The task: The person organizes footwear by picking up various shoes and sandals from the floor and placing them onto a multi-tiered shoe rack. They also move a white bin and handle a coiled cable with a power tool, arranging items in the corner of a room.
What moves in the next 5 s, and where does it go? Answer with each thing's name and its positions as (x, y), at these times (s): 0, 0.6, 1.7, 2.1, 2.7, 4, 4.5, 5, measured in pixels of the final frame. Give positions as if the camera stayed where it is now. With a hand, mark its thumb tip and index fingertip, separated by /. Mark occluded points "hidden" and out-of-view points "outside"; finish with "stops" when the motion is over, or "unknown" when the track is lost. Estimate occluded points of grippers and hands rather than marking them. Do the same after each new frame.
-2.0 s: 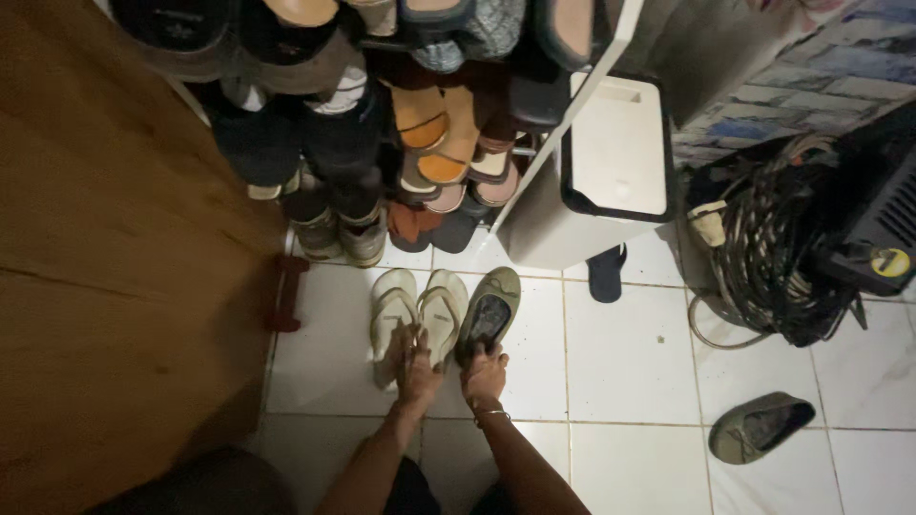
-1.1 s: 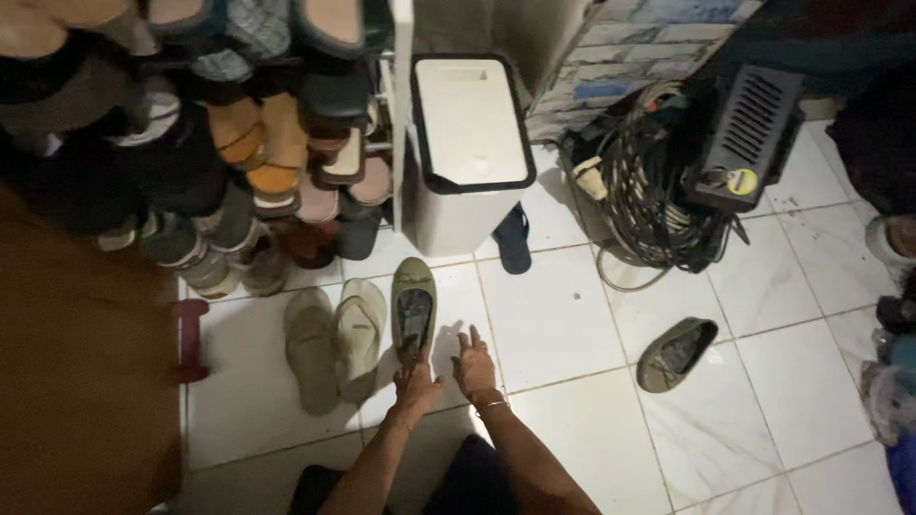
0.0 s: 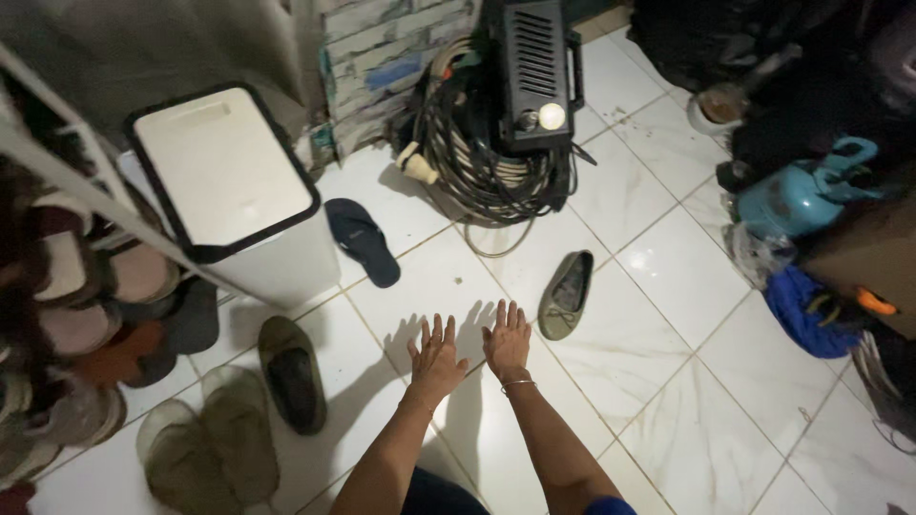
olive green ballet flat: (292, 375) (292, 375) (292, 375) (292, 375) (292, 375) (285, 376) (271, 363) (266, 357)
olive green ballet flat: (565, 295) (562, 294) (461, 365) (412, 384) (384, 383) (211, 434) (227, 404) (243, 399)
cream flip-flop: (240, 432) (240, 432) (240, 432) (240, 432) (240, 432) (240, 432) (240, 432) (203, 437)
left hand: (466, 364)/(448, 318) (500, 350)/(487, 304) (438, 394)/(419, 362) (410, 433)/(392, 387) (403, 441)/(379, 397) (204, 487)/(167, 470) (208, 449)/(186, 430) (226, 450)/(211, 441)
right hand: (485, 331)/(504, 302) (524, 321)/(548, 296) (432, 363)/(438, 346) (433, 381)/(432, 360) (411, 373)/(409, 371) (302, 448)/(303, 434) (292, 413)/(286, 400) (262, 429)/(257, 405)

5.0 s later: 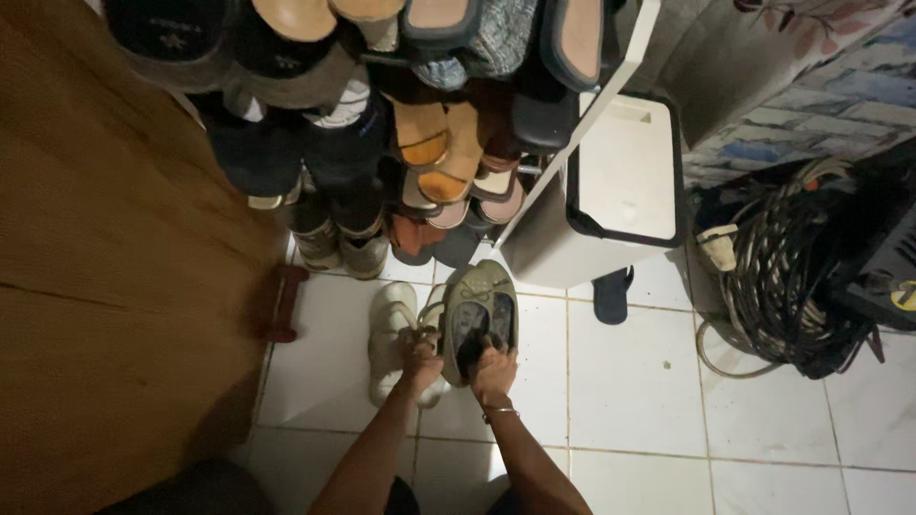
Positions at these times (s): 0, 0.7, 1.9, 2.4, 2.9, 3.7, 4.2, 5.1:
olive green ballet flat: (499, 308) (491, 304) (490, 313) (443, 300) (404, 278) (367, 239) (364, 222) (354, 207)
olive green ballet flat: (465, 323) (453, 328) (441, 315) (389, 304) (336, 277) (302, 238) (295, 227) (286, 210)
cream flip-flop: (432, 329) (412, 326) (382, 374) stops
left hand: (441, 352)/(434, 336) (410, 344)/(397, 324) (453, 367)/(440, 375) (412, 367)/(389, 355) (369, 361)/(333, 341) (296, 296)/(260, 281) (271, 274)/(238, 247) (263, 229)/(230, 203)
right hand: (480, 361)/(486, 341) (487, 371)/(504, 339) (487, 386)/(495, 359) (465, 385)/(461, 375) (433, 373)/(430, 359) (369, 331)/(362, 319) (351, 298)/(349, 261) (327, 269)/(325, 238)

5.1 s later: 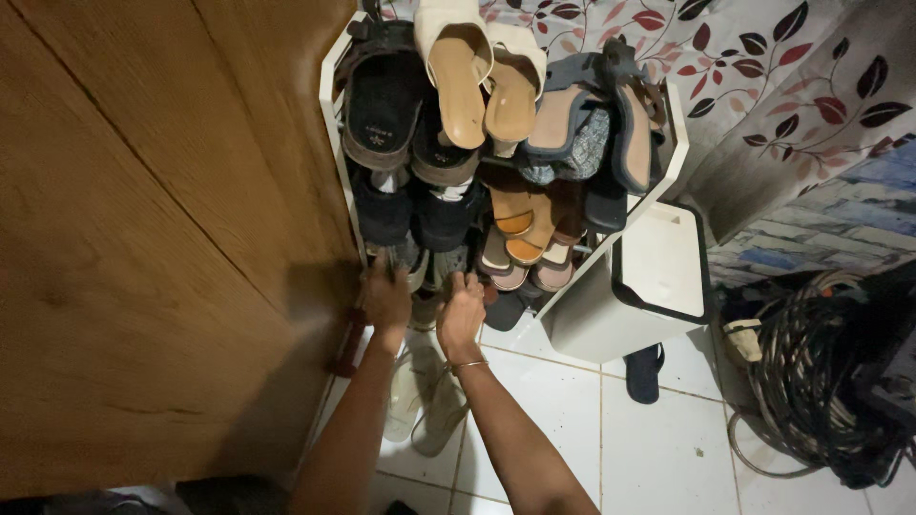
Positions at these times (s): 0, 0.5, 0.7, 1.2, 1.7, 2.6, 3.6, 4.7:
cream flip-flop: (408, 389) (408, 389) (408, 389) (415, 382) (423, 376) (441, 382) (456, 403) (479, 399)
cream flip-flop: (441, 411) (441, 411) (441, 411) (441, 411) (474, 379) (491, 384) (503, 402) (539, 402)
left hand: (402, 268)/(381, 247) (409, 259)/(385, 250) (414, 263)/(378, 253) (434, 336)/(406, 325) (464, 413)/(454, 391) (476, 419)/(470, 387) (458, 419)/(441, 409) (486, 425)/(471, 415)
right hand: (446, 303)/(451, 280) (449, 301)/(455, 270) (448, 304)/(459, 250) (473, 383)/(485, 333) (473, 405)/(466, 391) (490, 413)/(490, 398) (519, 431)/(519, 431) (561, 438)/(555, 428)

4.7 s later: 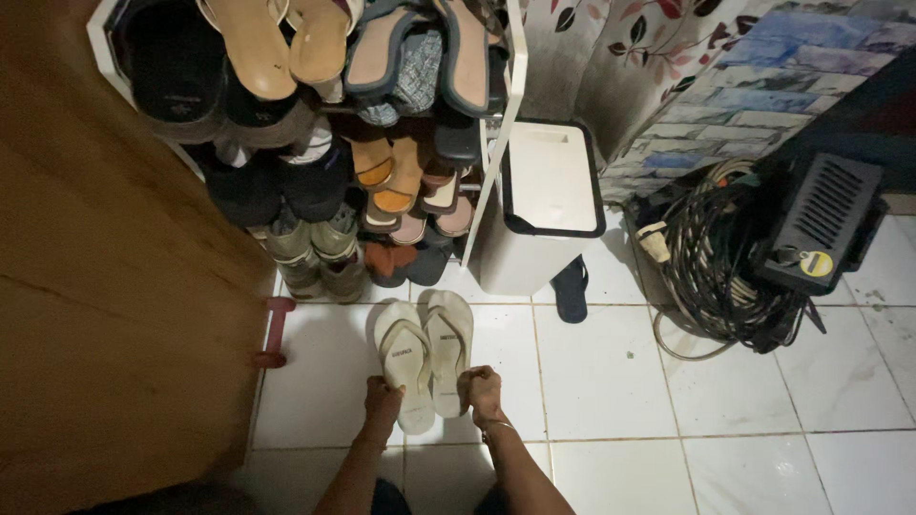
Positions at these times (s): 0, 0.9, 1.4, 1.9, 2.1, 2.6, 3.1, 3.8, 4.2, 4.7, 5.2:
cream flip-flop: (404, 363) (400, 346) (393, 345) (366, 333) (370, 347) (357, 326) (329, 231) (300, 113) (280, 53) outside outside
cream flip-flop: (448, 352) (450, 330) (442, 331) (425, 309) (427, 319) (419, 293) (401, 188) (365, 45) outside outside outside
left hand: (403, 386)/(388, 381) (399, 366)/(388, 356) (396, 369)/(383, 357) (381, 363)/(366, 343) (382, 374)/(374, 350) (375, 364)/(370, 331) (352, 283)/(350, 257) (325, 176)/(306, 152) (302, 113)/(287, 91) (288, 49)/(260, 21) (268, 10)/outside
right hand: (473, 380)/(466, 373) (480, 363)/(476, 347) (471, 360)/(470, 347) (464, 343)/(464, 326) (463, 347)/(463, 332) (468, 329)/(465, 312) (461, 242)/(460, 222) (436, 136)/(434, 113) (419, 92)/(420, 74) (397, 25)/(415, 2) (385, 17)/outside

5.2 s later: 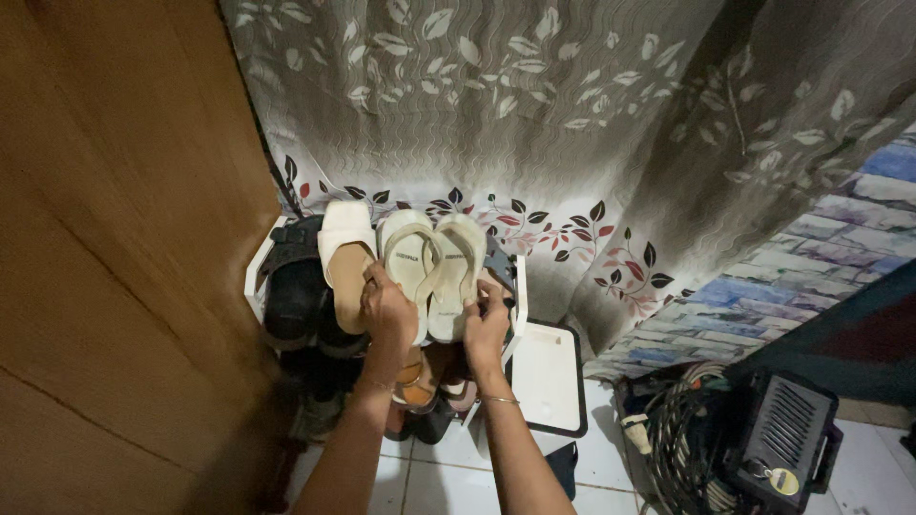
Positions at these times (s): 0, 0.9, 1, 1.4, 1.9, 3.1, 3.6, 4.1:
cream flip-flop: (406, 272) (409, 269) (408, 268) (406, 271) (404, 272) (419, 296) stops
cream flip-flop: (455, 275) (461, 266) (460, 265) (459, 267) (458, 275) (472, 302) stops
left hand: (398, 291)/(381, 263) (440, 282)/(428, 255) (440, 277)/(427, 256) (428, 270)/(424, 261) (428, 271)/(423, 259) (503, 342)/(499, 308) (518, 436)/(544, 403) (510, 462)/(520, 435)
right hand: (470, 299)/(480, 283) (450, 304)/(460, 265) (447, 304)/(460, 266) (457, 310)/(476, 262) (468, 292)/(481, 268) (517, 350)/(525, 330) (530, 419)/(533, 401) (518, 460)/(516, 442)

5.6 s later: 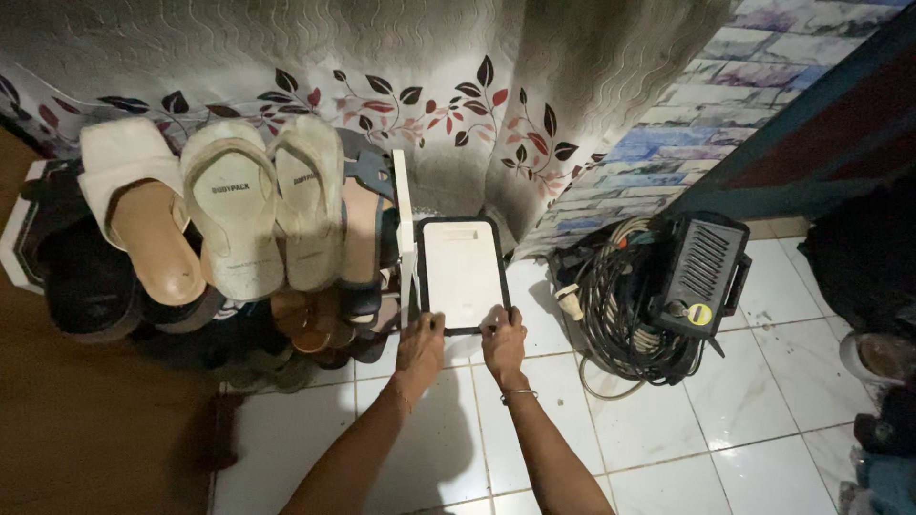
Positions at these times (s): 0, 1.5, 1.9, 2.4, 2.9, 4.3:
left hand: (432, 345)/(438, 319) (432, 343)/(436, 323) (430, 340)/(434, 321) (432, 347)/(438, 323) (441, 321)/(442, 304) (450, 321)/(448, 274)
right hand: (487, 330)/(498, 307) (476, 325)/(492, 296) (468, 316)/(501, 292) (471, 314)/(498, 297) (471, 311)/(500, 292) (460, 329)/(506, 282)

